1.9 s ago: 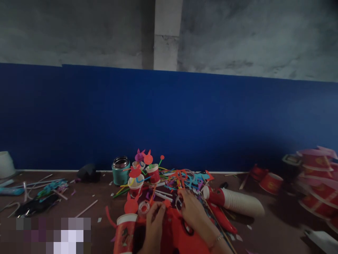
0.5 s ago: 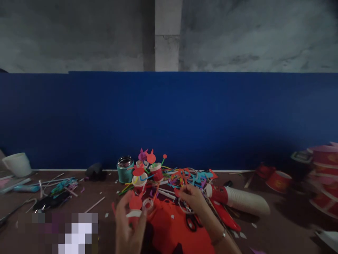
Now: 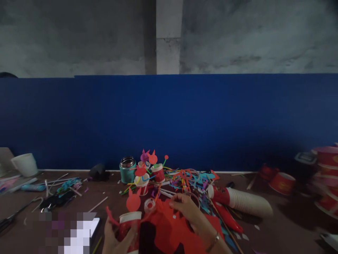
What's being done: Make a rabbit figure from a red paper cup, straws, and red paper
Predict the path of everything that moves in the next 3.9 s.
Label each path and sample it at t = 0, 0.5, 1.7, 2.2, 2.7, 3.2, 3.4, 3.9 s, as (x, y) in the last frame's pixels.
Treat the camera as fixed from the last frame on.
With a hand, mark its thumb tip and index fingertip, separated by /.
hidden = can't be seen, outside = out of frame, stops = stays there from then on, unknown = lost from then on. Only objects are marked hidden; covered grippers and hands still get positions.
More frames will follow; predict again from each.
red paper cup rabbit with straw arms: (129, 229) (159, 212) (162, 217) (163, 217) (163, 217) (163, 216) (163, 217) (158, 206)
small red paper circle: (170, 203) (180, 189) (182, 190) (183, 190) hidden hidden hidden hidden
left hand: (133, 220)/(115, 210) (161, 206)/(143, 192) (163, 210)/(147, 194) (164, 213)/(149, 196) (165, 212)/(150, 195) (164, 210)/(148, 194) (165, 213)/(149, 195) (159, 202)/(144, 188)
right hand: (170, 202)/(171, 203) (181, 186)/(183, 190) (180, 187)/(186, 190) (182, 188)/(190, 186) (180, 187)/(180, 182) (179, 186)/(177, 195) (179, 184)/(178, 197) (175, 187)/(179, 175)

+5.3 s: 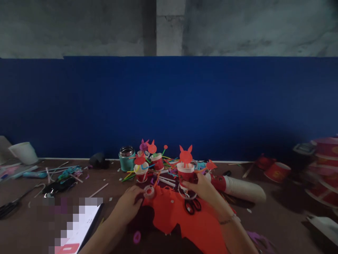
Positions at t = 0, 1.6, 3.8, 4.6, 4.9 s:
red paper cup rabbit with straw arms: (186, 176) (188, 175) (177, 207) (162, 199) (158, 197)
small white tape roll: (149, 191) (154, 181) (133, 196) stops
left hand: (139, 200)/(146, 195) (150, 196)/(156, 185) (170, 184)/(164, 185) (168, 206)/(170, 210) (165, 199)/(170, 202)
right hand: (183, 182)/(185, 175) (184, 181)/(186, 175) (199, 187)/(197, 193) (197, 182)/(193, 182) (200, 185)/(194, 185)

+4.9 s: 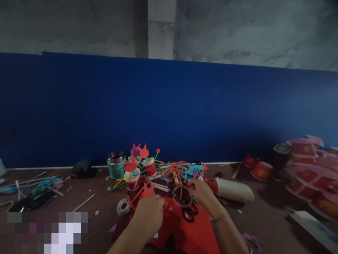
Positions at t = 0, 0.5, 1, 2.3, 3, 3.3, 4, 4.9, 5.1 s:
red paper cup rabbit with straw arms: (151, 208) (147, 210) (148, 226) stops
large thin tape ring: (182, 195) (180, 195) (173, 188) (171, 190) (174, 189) (179, 192) hidden hidden hidden
left hand: (158, 207)/(164, 210) (163, 209)/(175, 209) (163, 197)/(169, 182) (164, 192)/(168, 193) (162, 183)/(161, 186) (155, 177)/(162, 185) (152, 174)/(164, 180) (163, 185)/(162, 191) (163, 187)/(165, 192)
right hand: (193, 188)/(187, 188) (184, 205)/(180, 208) (172, 192)/(172, 193) (170, 192)/(168, 195) (173, 183)/(174, 189) (180, 193)/(176, 193) (171, 188)/(166, 191) (168, 187)/(166, 187) (168, 186)/(167, 189)

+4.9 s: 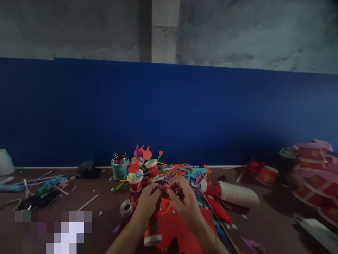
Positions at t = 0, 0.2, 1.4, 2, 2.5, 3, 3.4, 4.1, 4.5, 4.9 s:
left hand: (166, 187)/(165, 193) (166, 189)/(168, 194) (167, 191)/(170, 196) (171, 190)/(170, 196) (171, 191)/(168, 197) (168, 192)/(172, 195) (168, 193)/(172, 196) (168, 191)/(168, 195) stops
right hand: (171, 189)/(169, 189) (171, 188)/(170, 191) (172, 190)/(170, 188) (172, 191)/(169, 197) (173, 187)/(171, 191) (171, 190)/(168, 197) (172, 190)/(168, 197) (182, 182)/(180, 188) (174, 190)/(170, 187) (171, 193)/(172, 195)

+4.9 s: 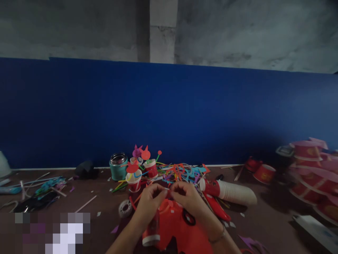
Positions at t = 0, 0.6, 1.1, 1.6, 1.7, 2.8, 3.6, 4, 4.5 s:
red paper cup rabbit with straw arms: (151, 226) (151, 226) (151, 223) (166, 226) (168, 229) (169, 234) (167, 221) (162, 212) (165, 220)
small red paper circle: (169, 190) (172, 183) (157, 199) hidden hidden hidden hidden hidden hidden
left hand: (170, 190)/(166, 196) (159, 181)/(158, 185) (142, 201)/(138, 210) (161, 194)/(159, 193) (164, 197)/(162, 195) (163, 196)/(162, 205) (158, 195)/(158, 195) (151, 190)/(151, 191) (159, 192)/(158, 194)
right hand: (169, 193)/(170, 195) (173, 179)/(174, 187) (159, 200)/(158, 202) (169, 193)/(168, 196) (168, 192)/(167, 196) (167, 192)/(163, 194) (169, 212)/(161, 215) (179, 183)/(180, 179) (170, 191)/(167, 190)

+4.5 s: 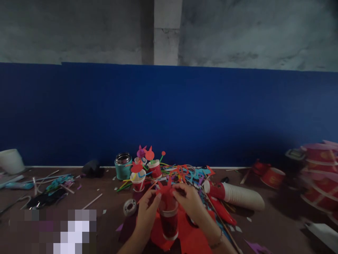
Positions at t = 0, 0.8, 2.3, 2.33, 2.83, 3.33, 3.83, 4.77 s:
red paper cup rabbit with straw arms: (169, 220) (169, 225) (162, 199) (162, 199) (164, 203) (165, 212) (165, 214) (158, 189)
left hand: (162, 193)/(162, 195) (164, 195)/(164, 196) (163, 196)/(158, 184) (162, 196)/(157, 184) (159, 192)/(156, 184) (153, 190)/(152, 190) (154, 189)/(152, 192) (147, 193)/(143, 184)
right hand: (174, 192)/(170, 191) (176, 192)/(174, 198) unknown

